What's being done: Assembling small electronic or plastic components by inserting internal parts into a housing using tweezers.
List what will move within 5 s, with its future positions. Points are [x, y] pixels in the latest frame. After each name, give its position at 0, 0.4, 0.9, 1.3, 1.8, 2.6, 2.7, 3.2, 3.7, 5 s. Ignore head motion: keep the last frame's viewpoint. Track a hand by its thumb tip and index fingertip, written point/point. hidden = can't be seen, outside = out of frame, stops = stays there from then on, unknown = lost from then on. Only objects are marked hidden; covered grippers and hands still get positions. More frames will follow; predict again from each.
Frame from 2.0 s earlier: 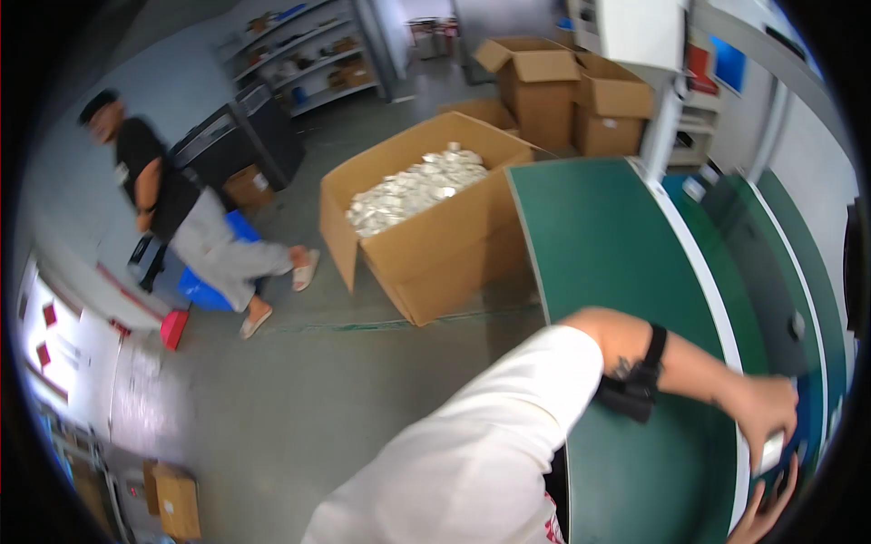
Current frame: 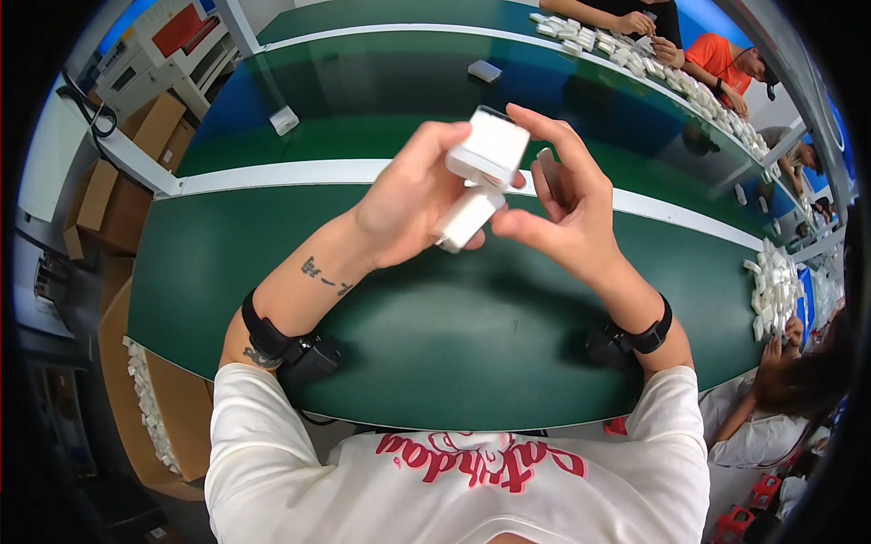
metal tweezers: [548, 169] [589, 185] [582, 208] [565, 175] [465, 183] [564, 212] [563, 211] [579, 217] [555, 137] [584, 210]
white charger plug: [489, 147] [526, 165] [526, 185] [505, 173] [445, 150] [504, 175] [494, 174] [510, 179] [521, 102] [507, 80]
white charger plug: [467, 218] [428, 173] [448, 188] [435, 182] [392, 185] [422, 176] [414, 177] [432, 176] [429, 142] [509, 167]
left hand: [457, 114]/[519, 152] [489, 227]/[503, 110] [507, 243]/[508, 137] [485, 223]/[477, 123] [428, 182]/[450, 117] [462, 220]/[479, 129] [460, 217]/[472, 131] [478, 224]/[487, 141] [468, 188]/[451, 86] [473, 213]/[488, 122]
right hand: [485, 224]/[510, 112] [512, 221]/[545, 110] [515, 236]/[540, 131] [504, 229]/[522, 113] [473, 219]/[471, 132] [492, 238]/[514, 114] [484, 236]/[505, 119] [499, 245]/[519, 127] [510, 166]/[557, 84] [505, 224]/[523, 121]

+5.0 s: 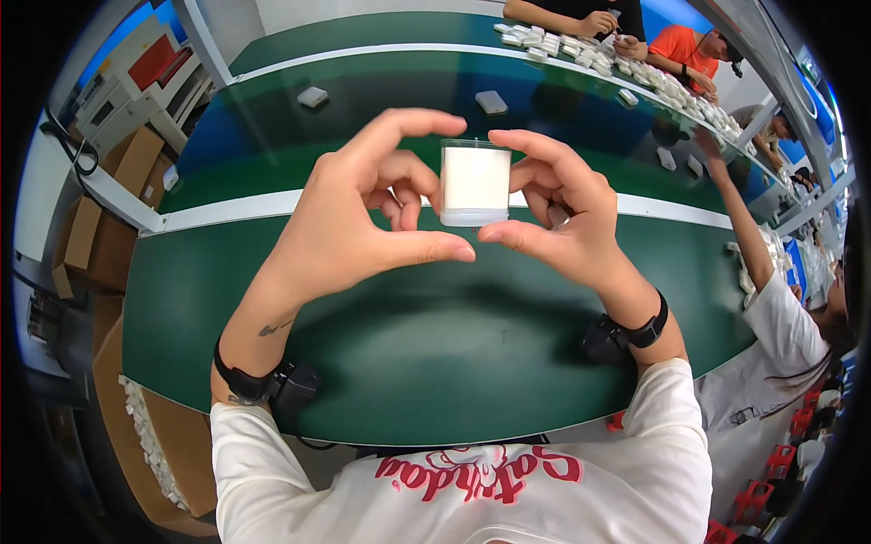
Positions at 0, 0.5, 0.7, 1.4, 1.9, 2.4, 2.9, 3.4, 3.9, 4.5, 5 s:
metal tweezers: [558, 215] [509, 153] [508, 154] [538, 163] [537, 225] [530, 215] [531, 208] [475, 211] [463, 233] [624, 129] [551, 130]
white charger plug: [475, 184] [468, 131] [306, 104] stops
white charger plug: [313, 97] [313, 97] [290, 101] [461, 125] [482, 199] [476, 200] [474, 186] [332, 121] stops
white charger plug: [666, 158] [666, 158] [666, 158] [666, 158] [666, 158] [666, 158] [666, 158] [666, 158] [666, 158] [588, 110] [520, 81]
left hand: [451, 228]/[458, 139] [390, 120]/[371, 85] [297, 109]/[277, 91] [425, 171]/[437, 100] [446, 235]/[448, 168] [455, 241]/[459, 157] [459, 224]/[454, 145] [650, 379]/[657, 382] [635, 461]/[616, 436] [344, 181]/[338, 108] [458, 156]/[478, 55]
right hand: [483, 236]/[492, 135] [485, 174]/[501, 126] [486, 167]/[492, 148] [489, 181]/[503, 93] [485, 256]/[487, 152] [473, 249]/[479, 159] [469, 238]/[478, 140] [479, 237]/[494, 209] [468, 249]/[478, 235] [615, 140]/[630, 118] [554, 83]/[515, 59]

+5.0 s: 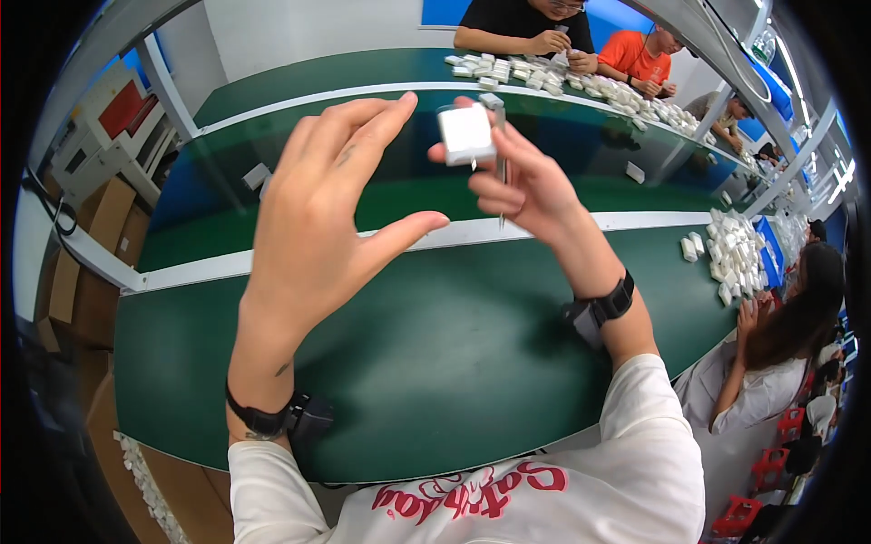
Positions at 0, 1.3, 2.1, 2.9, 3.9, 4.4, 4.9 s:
metal tweezers: [502, 170] [543, 179] [461, 102] [481, 168] [520, 214] [550, 231] [548, 132]
white charger plug: [465, 133] [494, 177] [364, 215] stops
white charger plug: [491, 101] [491, 101] [491, 101] [397, 129] [441, 191] [461, 183] [271, 198]
left hand: [413, 214]/[422, 118] [434, 228]/[432, 179] [306, 151]/[303, 101] [410, 184]/[382, 70] [451, 239]/[447, 132] [438, 231]/[436, 139] [393, 166]/[344, 85]
right hand: [501, 124]/[463, 103] [476, 226]/[498, 138] [452, 102]/[450, 100] [480, 111]/[410, 103] [442, 240]/[442, 142] [468, 233]/[477, 117] [530, 145]/[539, 126]

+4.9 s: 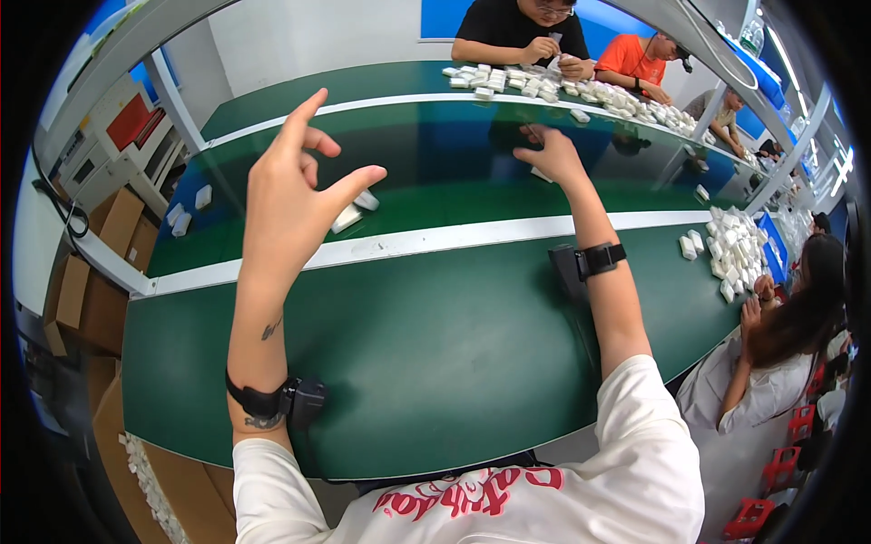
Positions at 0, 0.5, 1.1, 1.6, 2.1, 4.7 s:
metal tweezers: [532, 136] [477, 156] [473, 173] [486, 175] [468, 169] [478, 131]
white charger plug: [542, 174] [436, 147] [415, 181] [416, 179] [416, 175] [375, 152]
left hand: [374, 174]/[327, 102] [410, 213]/[393, 118] [414, 216]/[399, 143] [419, 219]/[402, 133] [408, 220]/[398, 145] [145, 263]/[164, 216]
right hand: [514, 150]/[524, 131] [469, 116]/[429, 116] [426, 223]/[431, 123] [428, 232]/[436, 121] [448, 184]/[405, 121] [484, 140]/[476, 129]

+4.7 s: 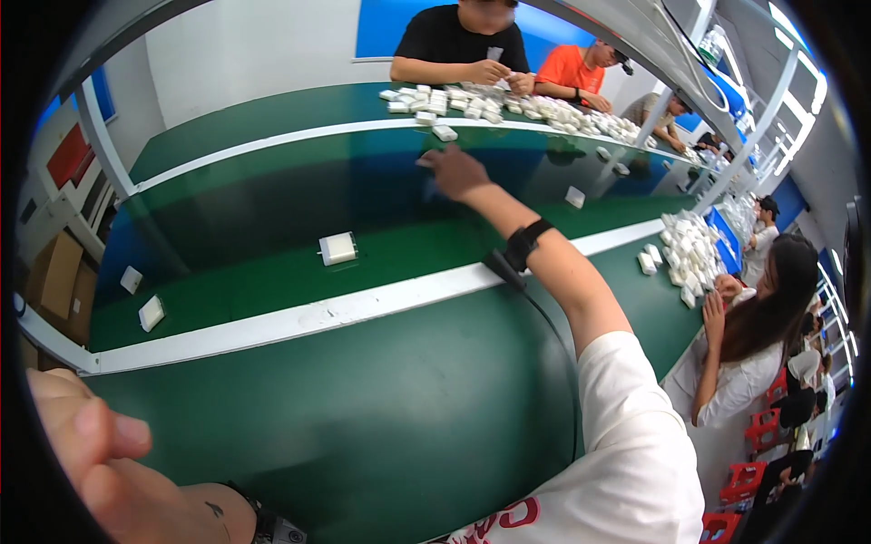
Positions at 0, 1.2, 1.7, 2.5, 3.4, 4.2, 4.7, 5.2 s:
metal tweezers: [427, 162] [411, 198] [398, 221] [528, 185] [470, 189] [472, 265] [487, 293] hidden
white charger plug: [445, 132] [365, 211] [358, 245] hidden hidden hidden hidden hidden
white charger plug: [574, 197] [574, 197] [574, 197] [525, 196] [390, 211] [411, 258] [409, 263] [389, 250]
left hand: [95, 458]/[88, 383] [348, 260]/[313, 214] [279, 247]/[254, 181] [285, 284]/[268, 207] [391, 304]/[335, 202] [388, 307]/[363, 236] [401, 336]/[376, 231] [388, 312]/[361, 221]
right hand: [435, 171]/[425, 159] [381, 188]/[355, 183] [370, 261]/[364, 230] [517, 210]/[526, 191] [416, 213]/[435, 203] [416, 337]/[406, 200] [420, 344]/[416, 222] [397, 321]/[402, 212]

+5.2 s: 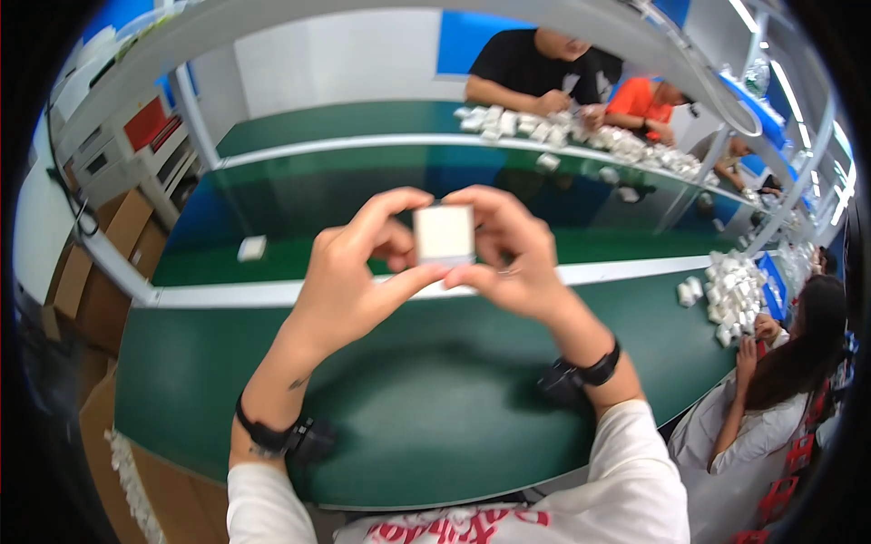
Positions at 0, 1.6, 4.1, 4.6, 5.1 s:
metal tweezers: hidden [449, 267] [433, 269] [472, 175] hidden
white charger plug: [444, 234] [296, 242] stops
white charger plug: [547, 162] [547, 162] [547, 162] [547, 162] [448, 144]
left hand: [432, 271]/[422, 198] [427, 489]/[432, 490] unknown
right hand: [438, 282]/[454, 198] [438, 285]/[454, 276] [426, 285]/[440, 275] [462, 179]/[465, 185] [442, 157]/[460, 143]

